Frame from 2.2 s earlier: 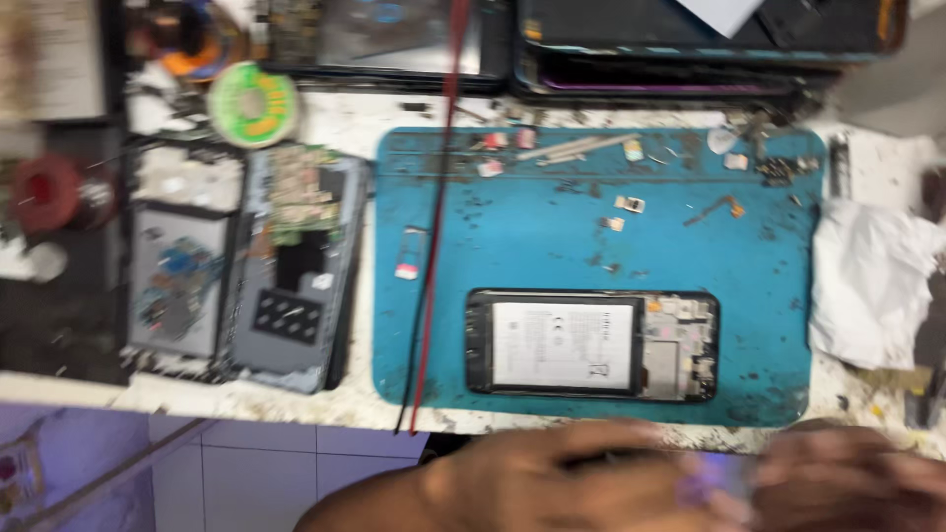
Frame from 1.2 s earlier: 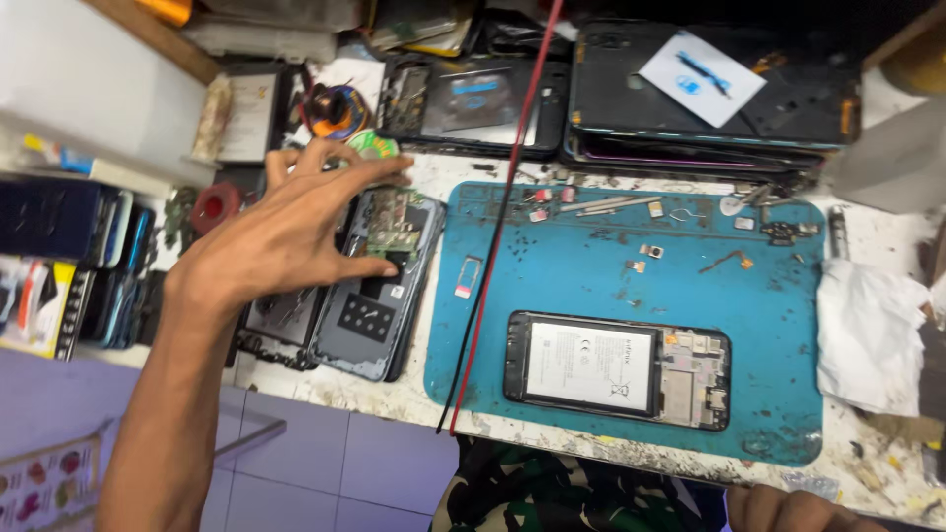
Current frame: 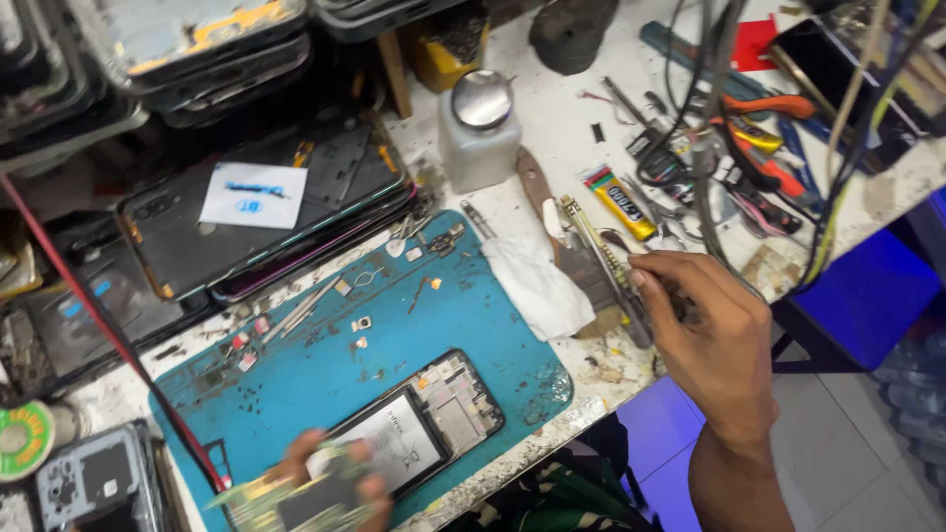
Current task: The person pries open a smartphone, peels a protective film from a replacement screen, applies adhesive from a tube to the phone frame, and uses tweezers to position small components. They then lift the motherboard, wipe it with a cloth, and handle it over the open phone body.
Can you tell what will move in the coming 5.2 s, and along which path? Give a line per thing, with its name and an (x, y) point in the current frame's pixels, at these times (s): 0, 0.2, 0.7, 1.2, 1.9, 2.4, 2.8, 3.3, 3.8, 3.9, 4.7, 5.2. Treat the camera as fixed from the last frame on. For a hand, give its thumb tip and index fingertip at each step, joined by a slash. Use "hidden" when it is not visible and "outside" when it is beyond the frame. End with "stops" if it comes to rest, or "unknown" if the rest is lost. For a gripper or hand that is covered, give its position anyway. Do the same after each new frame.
green phone motherboard: (300, 499) (417, 449) (531, 467) (533, 453) (535, 434) (530, 429) (520, 431) (526, 448) (529, 459) (534, 456) (498, 437) (494, 417)
white and maroon toothbrush: (621, 244) (621, 244) (621, 244) (621, 244) (672, 248) (674, 414) (681, 373) (622, 444) (647, 401) (664, 352) (596, 396) (635, 407)
left hand: (264, 462)/(342, 439) (349, 448)/(435, 395) (446, 465)/(538, 416) (578, 512)/(571, 512) (418, 436)/(519, 385) (441, 445)/(503, 373) (443, 472)/(478, 376) (442, 494)/(476, 387) (438, 484)/(488, 390) (437, 485)/(487, 391) (399, 491)/(438, 387) (420, 480)/(428, 378)
right hand: (638, 275)/(643, 258) (769, 246)/(777, 233) (709, 183)/(712, 164) (692, 285)/(699, 268) (709, 293)/(691, 258) (643, 380)/(653, 365) (679, 376)/(656, 359) (642, 418)/(614, 394) (667, 371)/(637, 359) (688, 373)/(654, 346) (601, 409)/(567, 393) (534, 476)/(573, 397)

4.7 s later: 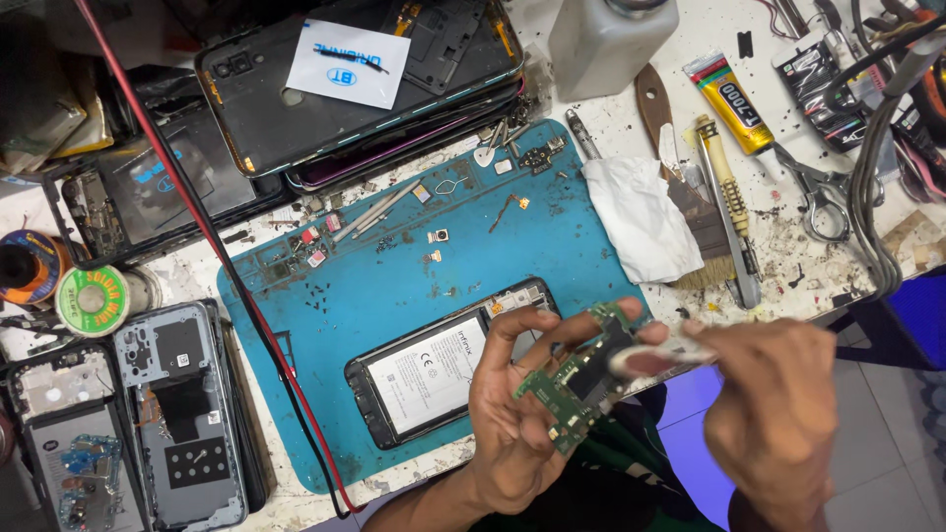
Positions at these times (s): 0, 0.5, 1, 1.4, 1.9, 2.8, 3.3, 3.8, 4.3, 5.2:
green phone motherboard: (582, 375) (584, 361) (650, 347) (639, 419) (567, 426) (564, 435) (499, 410) (478, 394) (471, 400) (467, 392)
white and maroon toothbrush: (702, 350) (749, 371) (831, 333) (701, 267) (805, 374) (737, 366) (654, 379) (606, 488) (606, 389) (596, 364)
left hand: (533, 421)/(559, 313) (559, 414)/(549, 302) (611, 416)/(530, 315) (648, 498)/(578, 339) (484, 447)/(571, 323) (506, 465)/(543, 312) (431, 477)/(475, 298) (433, 482)/(435, 297) (432, 494)/(426, 306) (418, 470)/(441, 299)
right hand: (726, 366)/(698, 344) (633, 423)/(695, 349) (680, 347)/(792, 291) (654, 376)/(671, 261) (754, 331)/(760, 312) (758, 333)/(728, 308) (676, 362)/(657, 356) (607, 421)/(606, 410) (614, 377)/(619, 372) (612, 337)/(613, 336)

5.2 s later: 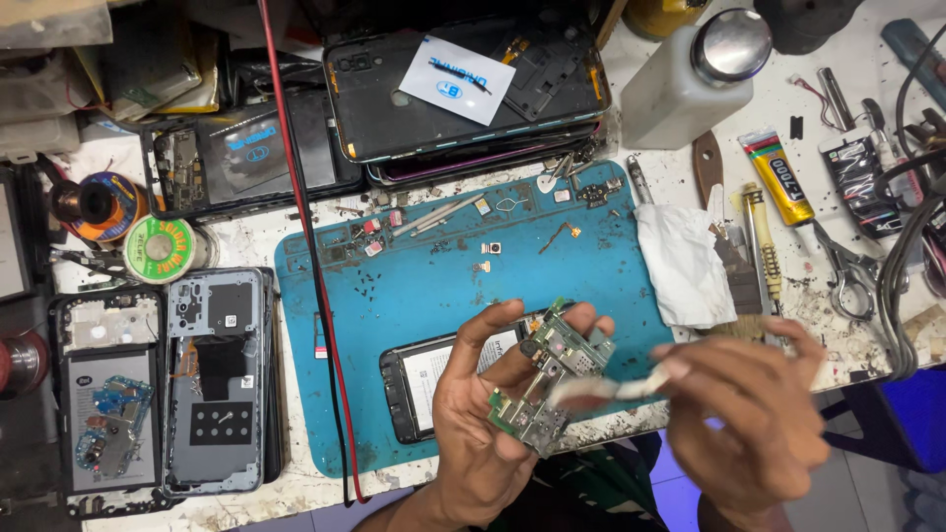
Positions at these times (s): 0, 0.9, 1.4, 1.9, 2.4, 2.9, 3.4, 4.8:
green phone motherboard: (550, 381) (568, 385) (592, 423) (622, 439) (639, 454) (625, 446) (620, 456) (620, 463)
white and maroon toothbrush: (653, 383) (711, 341) (798, 245) (789, 254) stops
left hand: (514, 438)/(523, 298) (516, 430)/(545, 324) (537, 461)/(591, 381) (558, 464)/(610, 394) (606, 494)/(591, 385) (598, 489)/(579, 374) (597, 501)/(578, 383) (593, 464)/(594, 426)
right hand: (669, 361)/(681, 357) (739, 336)/(757, 329) (802, 271)/(814, 255) (754, 380)/(775, 288) (658, 451)/(613, 329) (650, 440)/(615, 335) (642, 455)/(603, 357) (638, 470)/(672, 402)

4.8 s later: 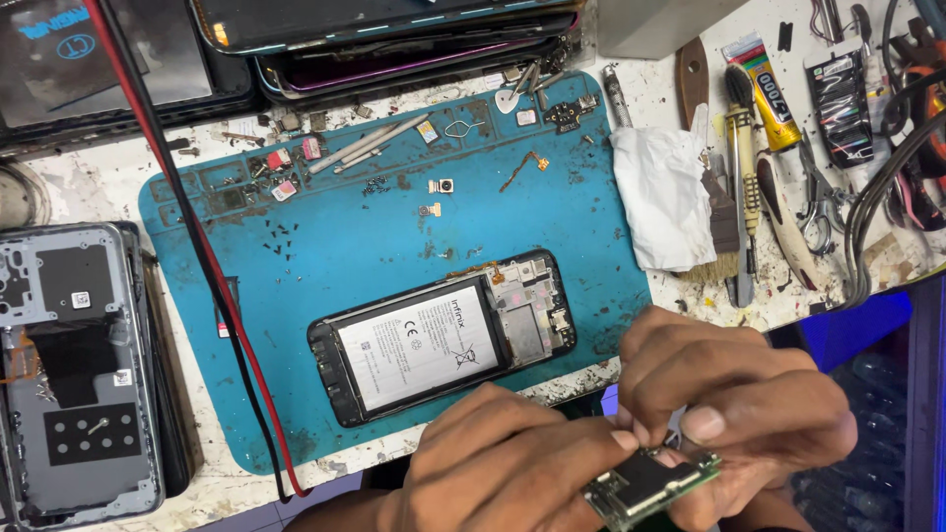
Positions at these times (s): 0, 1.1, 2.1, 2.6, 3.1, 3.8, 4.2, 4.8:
green phone motherboard: (650, 485) (674, 495) (649, 476) (627, 447) (583, 413) (579, 401) (590, 405) (611, 403)
left hand: (603, 474)/(609, 433) (603, 449)/(633, 434) (613, 456)/(612, 417) (595, 443)/(596, 405) (581, 448)/(555, 352) (578, 430)/(557, 335) (593, 430)/(561, 343) (622, 456)/(601, 358)
right hand: (683, 501)/(725, 402) (750, 512)/(773, 410) (670, 484)/(756, 391) (651, 443)/(746, 350) (679, 453)/(697, 354) (684, 410)/(718, 339) (677, 432)/(702, 335) (644, 390)/(705, 299)

